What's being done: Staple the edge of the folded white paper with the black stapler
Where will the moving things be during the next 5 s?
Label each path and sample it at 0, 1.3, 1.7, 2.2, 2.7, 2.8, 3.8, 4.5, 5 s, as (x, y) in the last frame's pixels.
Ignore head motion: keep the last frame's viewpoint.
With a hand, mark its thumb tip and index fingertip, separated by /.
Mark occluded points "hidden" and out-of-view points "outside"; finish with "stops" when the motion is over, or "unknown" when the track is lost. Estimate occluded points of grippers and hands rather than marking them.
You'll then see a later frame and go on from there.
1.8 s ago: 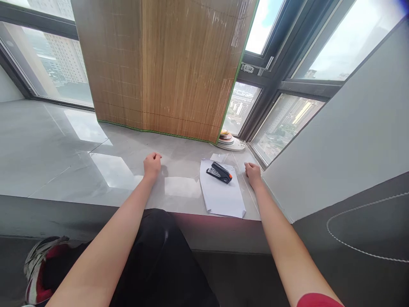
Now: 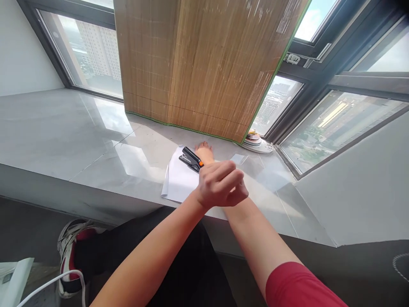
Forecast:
black stapler with orange button: hidden (169, 156) (180, 159) (215, 167) (220, 167) (220, 167) (219, 168) (224, 165) (224, 168)
folded white paper: hidden (162, 173) (173, 175) (212, 182) (220, 186) stops
left hand: (230, 169)/(229, 177) (199, 173)/(194, 169) (216, 180)/(203, 167) (257, 193)/(241, 183) (200, 142)/(202, 152) (199, 148)/(201, 155) (196, 165)/(195, 155) unknown

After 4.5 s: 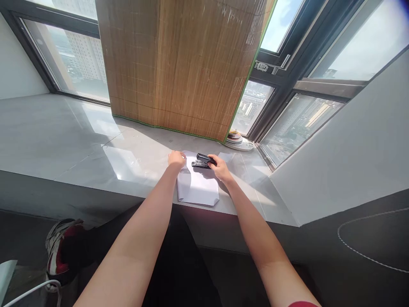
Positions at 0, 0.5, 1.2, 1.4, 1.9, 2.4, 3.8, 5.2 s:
right hand: (209, 163)/(207, 158) (218, 157)/(215, 160) (218, 160)/(222, 167) (215, 159)/(215, 158) (204, 166)/(202, 160) (209, 160)/(202, 157) (204, 161)/(204, 156) (234, 148)/(235, 149)

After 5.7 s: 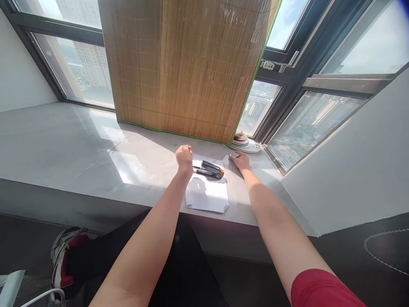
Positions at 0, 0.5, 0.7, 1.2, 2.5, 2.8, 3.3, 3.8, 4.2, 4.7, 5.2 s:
left hand: (190, 148)/(190, 149) (171, 146)/(176, 148) (170, 148)/(171, 148) (175, 154)/(180, 156) (191, 157)/(195, 156) (195, 162)/(198, 164) (196, 165)/(198, 169) (195, 166)/(197, 169) (195, 166)/(198, 169) (189, 166)/(194, 167) (202, 168)/(203, 157)
right hand: (231, 156)/(233, 154) (232, 164)/(231, 166) (231, 163)/(231, 165) (232, 163)/(231, 165) (207, 172)/(205, 168) (207, 172)/(206, 169) (207, 172)/(208, 170) (207, 172)/(207, 169) (208, 172)/(207, 169) (208, 172)/(207, 169) (209, 165)/(209, 162)

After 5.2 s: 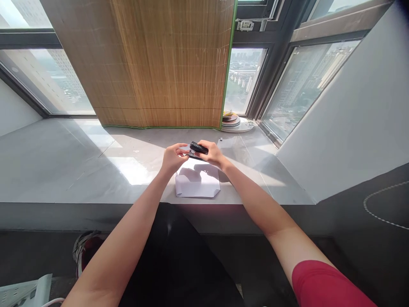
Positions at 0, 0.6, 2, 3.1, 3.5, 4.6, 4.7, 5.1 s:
black stapler with orange button: (199, 151) (221, 142) (218, 149) (217, 151) (216, 151) (223, 145) (224, 145) (197, 152)
left hand: (189, 158)/(188, 147) (190, 147)/(193, 146) (201, 157)/(204, 157) (206, 161)/(213, 159) (206, 161)/(212, 159) (205, 161)/(211, 158) (205, 161)/(210, 157) (166, 133)/(170, 142)
right hand: (194, 154)/(195, 151) (218, 143)/(218, 139) (209, 142)/(209, 145) (208, 145)/(206, 147) (208, 145)/(207, 147) (222, 150)/(221, 140) (222, 149)/(222, 144) (196, 155)/(197, 152)

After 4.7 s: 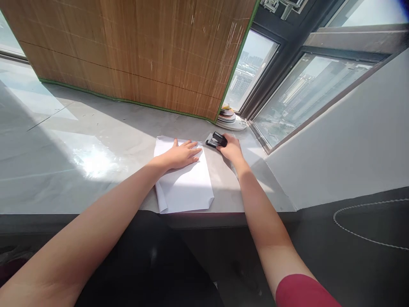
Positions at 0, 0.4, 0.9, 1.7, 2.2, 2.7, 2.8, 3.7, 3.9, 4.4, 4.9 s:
black stapler with orange button: (217, 141) (190, 145) (186, 154) (188, 153) (223, 156) (223, 156) (223, 156) (223, 156) (223, 156) (223, 156) (189, 152)
folded white paper: (183, 177) (183, 175) (183, 175) (187, 175) (221, 173) (221, 173) (221, 173) (221, 173) (221, 173) (221, 173) (186, 170)
left hand: (198, 158)/(203, 153) (152, 113)/(157, 128) (143, 114)/(145, 130) (120, 104)/(123, 126) (124, 105)/(128, 115) (133, 112)/(137, 112) (133, 111)/(138, 112) (132, 106)/(137, 113) (131, 105)/(136, 112) (135, 107)/(134, 111) (225, 177)/(197, 184)
right hand: (217, 146)/(218, 139) (190, 150)/(191, 146) (221, 130)/(227, 140) (188, 160)/(185, 158) (239, 141)/(238, 145) (246, 143)/(246, 150) (245, 143)/(246, 150) (238, 145)/(238, 152) (236, 145)/(237, 153) (217, 141)/(217, 138) unknown

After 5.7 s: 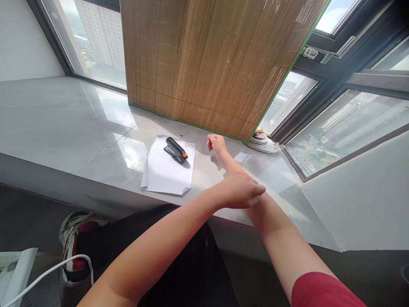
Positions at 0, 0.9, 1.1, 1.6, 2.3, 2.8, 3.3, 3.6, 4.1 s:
black stapler with orange button: (176, 151) (176, 150) (192, 156) (227, 170) stops
folded white paper: (169, 165) (171, 167) (187, 172) (228, 189) (232, 187) stops
left hand: (257, 195)/(249, 198) (184, 148)/(179, 143) (200, 153)/(192, 150) (241, 169)/(228, 164) (205, 167)/(205, 166) (203, 163)/(202, 161) (203, 155)/(204, 150) (196, 145)/(200, 146) (196, 144)/(200, 147)
right hand: (208, 134)/(208, 142) (249, 170)/(249, 176) (248, 170)/(250, 175) (249, 170)/(252, 175) (225, 172)/(224, 167) (227, 171)/(224, 162) (244, 163)/(237, 165) (243, 167)/(243, 176) (239, 164)/(237, 164)

